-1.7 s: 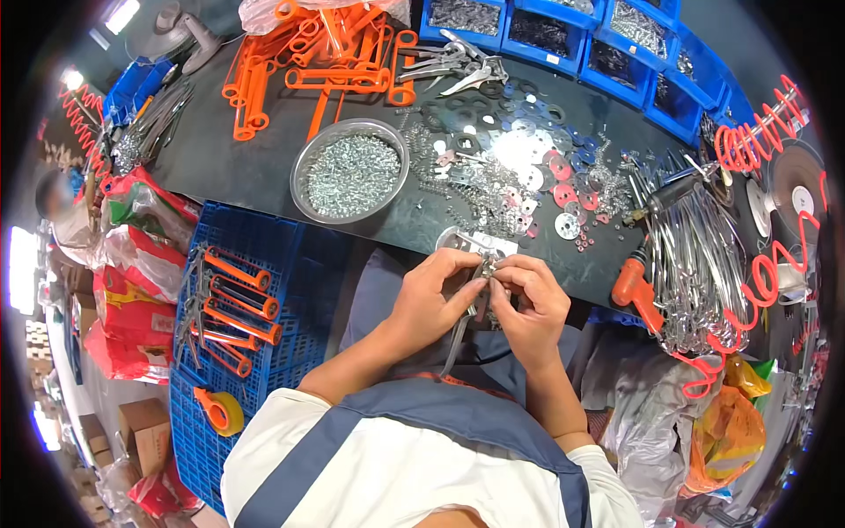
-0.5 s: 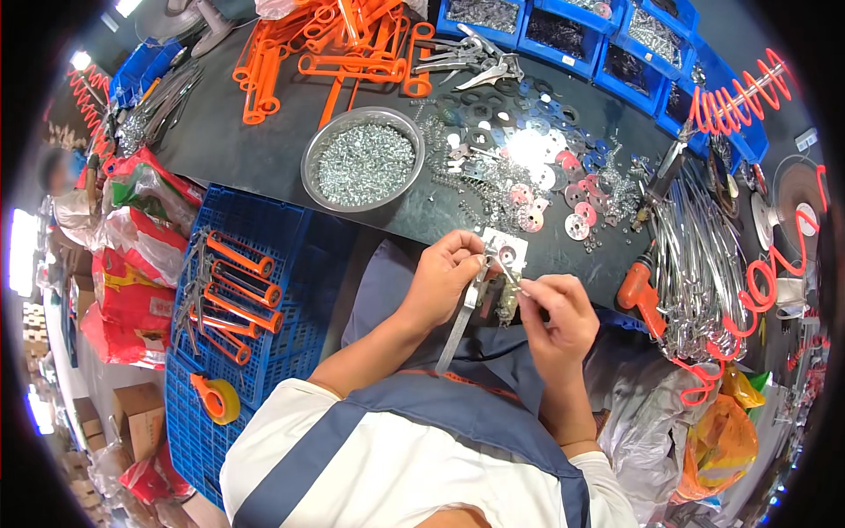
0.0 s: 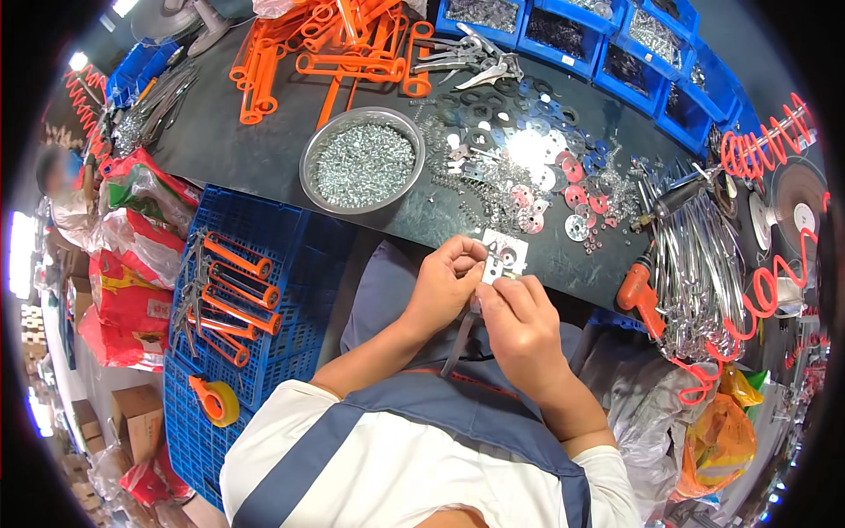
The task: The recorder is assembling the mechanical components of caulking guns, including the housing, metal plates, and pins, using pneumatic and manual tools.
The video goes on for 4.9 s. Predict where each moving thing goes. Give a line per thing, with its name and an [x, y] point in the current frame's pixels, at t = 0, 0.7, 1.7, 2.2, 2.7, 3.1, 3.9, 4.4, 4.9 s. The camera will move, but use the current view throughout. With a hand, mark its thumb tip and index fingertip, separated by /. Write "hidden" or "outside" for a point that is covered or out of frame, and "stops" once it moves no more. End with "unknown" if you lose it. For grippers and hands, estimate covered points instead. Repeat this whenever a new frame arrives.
silver caulking gun handle: [469, 314] [465, 286] [419, 259] [406, 223] [532, 241] [463, 292] [465, 277] [482, 280] [477, 328]
steel plunger rod: hidden hidden [489, 272] [497, 271] hidden hidden [510, 326] [523, 350] [517, 370]
small steel fastener: hidden hidden hidden hidden hidden hidden [609, 220] [525, 287] [526, 280]
left hand: [483, 265]/[485, 256] [472, 284]/[471, 237] [430, 238]/[420, 204] [424, 241]/[417, 201] [473, 290]/[496, 266] [435, 341]/[459, 283] [487, 289]/[505, 272] [510, 292]/[513, 272] [495, 339]/[496, 331]
right hand: [493, 310]/[488, 288] [548, 295]/[561, 267] [562, 363]/[557, 339] [590, 361]/[570, 337] [534, 269]/[536, 253] [495, 309]/[494, 282] [607, 225]/[611, 218] [539, 299]/[540, 290] [510, 335]/[509, 318]

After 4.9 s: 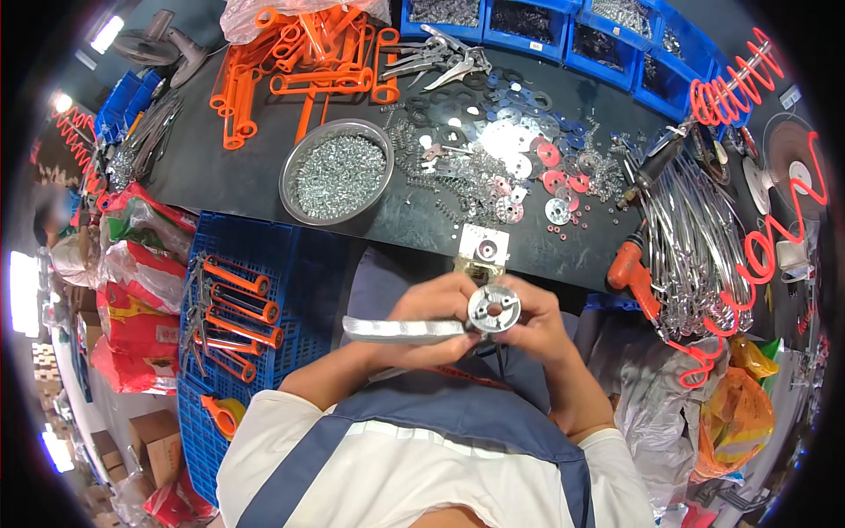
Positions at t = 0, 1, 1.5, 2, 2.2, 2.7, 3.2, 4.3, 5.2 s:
silver caulking gun handle: [456, 323] [468, 316] [478, 319] [479, 319] [436, 306] [466, 328] [472, 329] [466, 324] [465, 325]
small steel fastener: [499, 271] [501, 258] [515, 254] [502, 280] hidden hidden hidden hidden hidden
black ring gasket: hidden hidden hidden hidden hidden hidden [497, 139] [483, 282] [481, 282]
left hand: [474, 333]/[474, 325] [487, 323]/[492, 317] [496, 331]/[494, 323] [496, 316]/[505, 276] [449, 305]/[466, 258] [498, 318]/[487, 281] [502, 315]/[490, 276] [461, 306]/[474, 294] [280, 132]/[278, 132]
right hand: [491, 328]/[489, 311] [503, 265]/[499, 244] [516, 258]/[518, 237] [507, 296]/[509, 278] [563, 250]/[565, 223] [536, 153]/[535, 147] [503, 149]/[504, 157] [499, 314]/[494, 297] [600, 220]/[593, 223]

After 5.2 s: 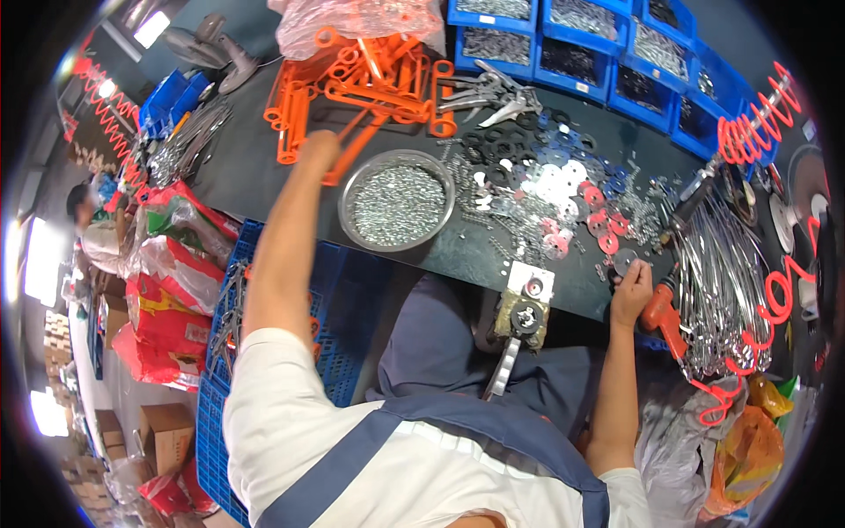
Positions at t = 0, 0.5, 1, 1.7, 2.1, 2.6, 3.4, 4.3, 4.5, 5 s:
round metal plate: [626, 263] [594, 279] [581, 309] [529, 313] stops
orange caulking gun frame: [351, 143] [331, 201] [533, 265] [521, 262] [532, 264] [515, 243] stops
orange pneumatic screwdriver: [661, 312] [661, 312] [661, 312] [661, 312] [661, 312] [655, 301] [658, 353] [604, 385] [601, 385] [626, 352]
small silver screws: hidden hidden hidden hidden hidden hidden [450, 269] [501, 331] [496, 333] [508, 332]
left hand: [332, 152]/[329, 152] [300, 209]/[333, 189] [523, 331]/[532, 270] [507, 336]/[507, 296] [509, 341]/[514, 320] [396, 199]/[392, 180] [438, 271]/[445, 255] [489, 315]/[495, 326] [490, 312]/[499, 331] [505, 339]/[507, 335]
right hand: [635, 260]/[628, 262] [594, 282]/[593, 268] [588, 313]/[578, 313] [529, 316]/[537, 326] [527, 317]/[543, 318] [661, 325]/[666, 305] [649, 386]/[633, 338] [574, 409]/[571, 380] [570, 412]/[566, 387] [606, 384]/[603, 347]

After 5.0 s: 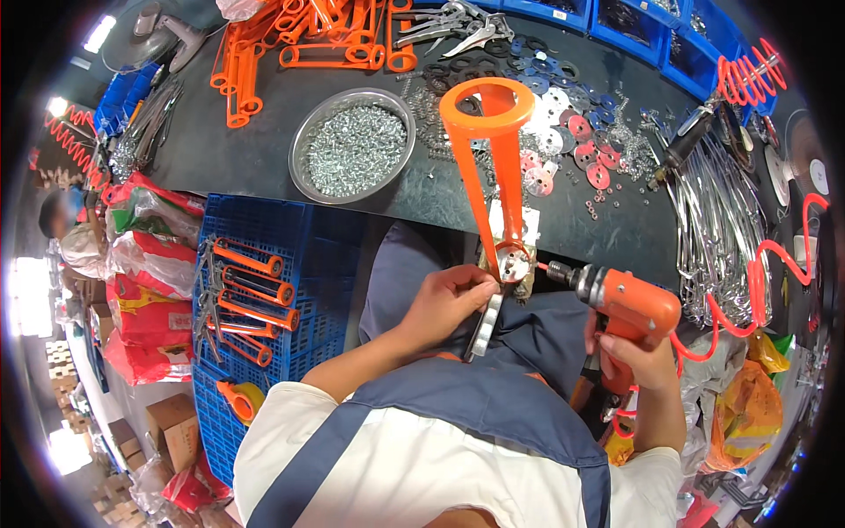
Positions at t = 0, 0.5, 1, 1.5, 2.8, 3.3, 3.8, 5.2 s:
orange caulking gun frame: [494, 174] [494, 174] [494, 174] [494, 174] [537, 236] [525, 196] [553, 215] [549, 202]
orange pneumatic screwdriver: [631, 308] [619, 326] [593, 353] [597, 359] [545, 238] [544, 241] [568, 253] [594, 338]
small silver screws: [495, 281] [499, 287] [492, 287] [486, 290] hidden hidden hidden [475, 292]
left hand: [492, 290]/[494, 284] [480, 276]/[488, 284] [472, 267]/[478, 284] [468, 261]/[471, 316] [509, 293]/[512, 284] [507, 285]/[506, 279] [512, 290]/[508, 286] [464, 270]/[477, 288]
right hand: [608, 340]/[603, 297] [591, 364]/[582, 322] [564, 373]/[559, 357] [564, 378]/[557, 363] [575, 275]/[570, 277] [583, 282]/[578, 266] [594, 268]/[590, 270] [560, 369]/[555, 332]

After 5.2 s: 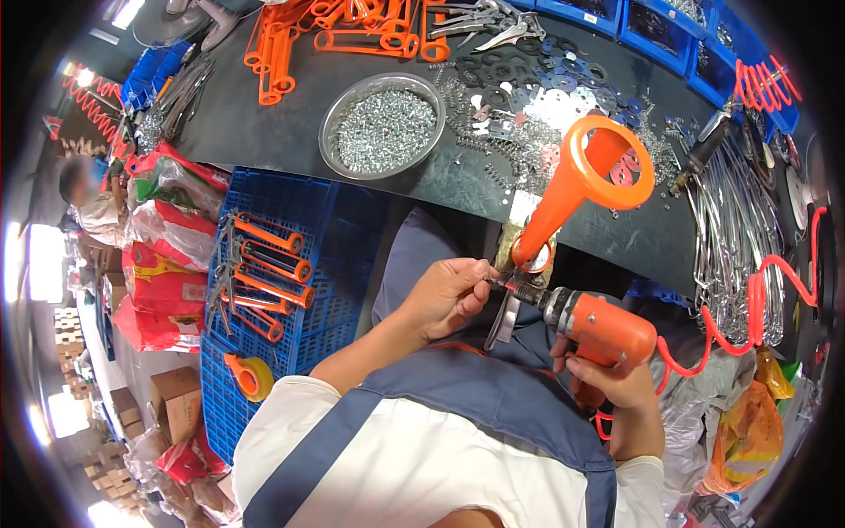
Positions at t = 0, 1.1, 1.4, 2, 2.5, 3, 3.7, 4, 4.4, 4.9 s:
silver caulking gun handle: [508, 314] [508, 314] [508, 314] [492, 305] [519, 306] [500, 309] [395, 279] [443, 336] [489, 310] [489, 309]
steel plunger rod: hidden hidden hidden hidden hidden hidden [460, 299] [384, 201] hidden hidden
orange caulking gun frame: [570, 195] [586, 214] [569, 194] [549, 197] [576, 181] [544, 160] [282, 169] [338, 183] [550, 197] [568, 200]
orange pneumatic screwdriver: [607, 333] [582, 258] [644, 271] [701, 267] stops
left hand: [483, 256]/[494, 275] [532, 281]/[521, 218] [523, 279]/[513, 216] [545, 284]/[570, 225] [556, 252]/[561, 223] [545, 249]/[545, 216] [241, 190]/[305, 155] [421, 265]/[501, 232] [548, 267]/[550, 231] [553, 262]/[555, 226]
right hand: [571, 362]/[569, 324] [605, 302]/[595, 283] [634, 316]/[626, 297] [518, 294]/[504, 284] [516, 278]/[491, 302] [509, 278]/[489, 280] [520, 336]/[515, 352] [542, 232]/[561, 224] [559, 210]/[564, 196] [575, 215]/[581, 203]

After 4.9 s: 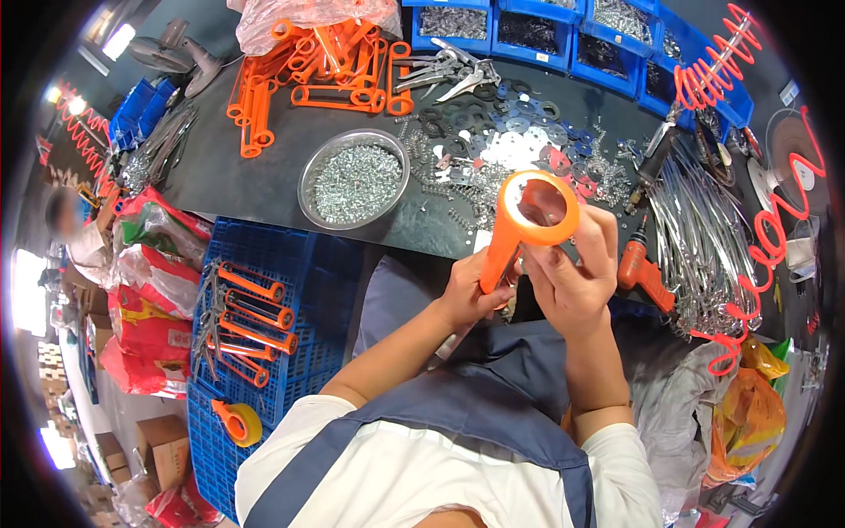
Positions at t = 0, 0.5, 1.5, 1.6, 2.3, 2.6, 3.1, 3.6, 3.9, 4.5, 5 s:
silver caulking gun handle: [456, 337] [459, 330] [461, 330] [461, 330] [453, 337] [458, 331] [452, 333] [449, 341] [418, 316] [291, 333] [204, 320]
orange caulking gun frame: [520, 231] [490, 233] [493, 232] [492, 232] [507, 203] [512, 213] [517, 219] [516, 211] [327, 198] [226, 247] [256, 335]
black pneumatic nut driver: [654, 156] [651, 158] [641, 187] [640, 187] [666, 180] [726, 91] [570, 45] [689, 96] [653, 204] [644, 175] [644, 175]
left hand: [513, 289]/[512, 257] [500, 280]/[503, 254] [505, 285]/[503, 251] [505, 285]/[503, 251] [509, 267]/[510, 245] [512, 275]/[514, 255] [516, 277]/[514, 254] [514, 277]/[514, 251] [315, 224]/[390, 206] [270, 292]/[270, 251] [223, 326]/[218, 307]
right hand: [520, 242]/[521, 230] [648, 158]/[651, 162] [614, 182]/[624, 171] [612, 182]/[621, 172] [640, 170]/[646, 164] [716, 43]/[693, 12] [501, 62]/[504, 54] [662, 87]/[661, 81] [628, 204]/[656, 198] [443, 340]/[429, 320] [632, 334]/[638, 329]

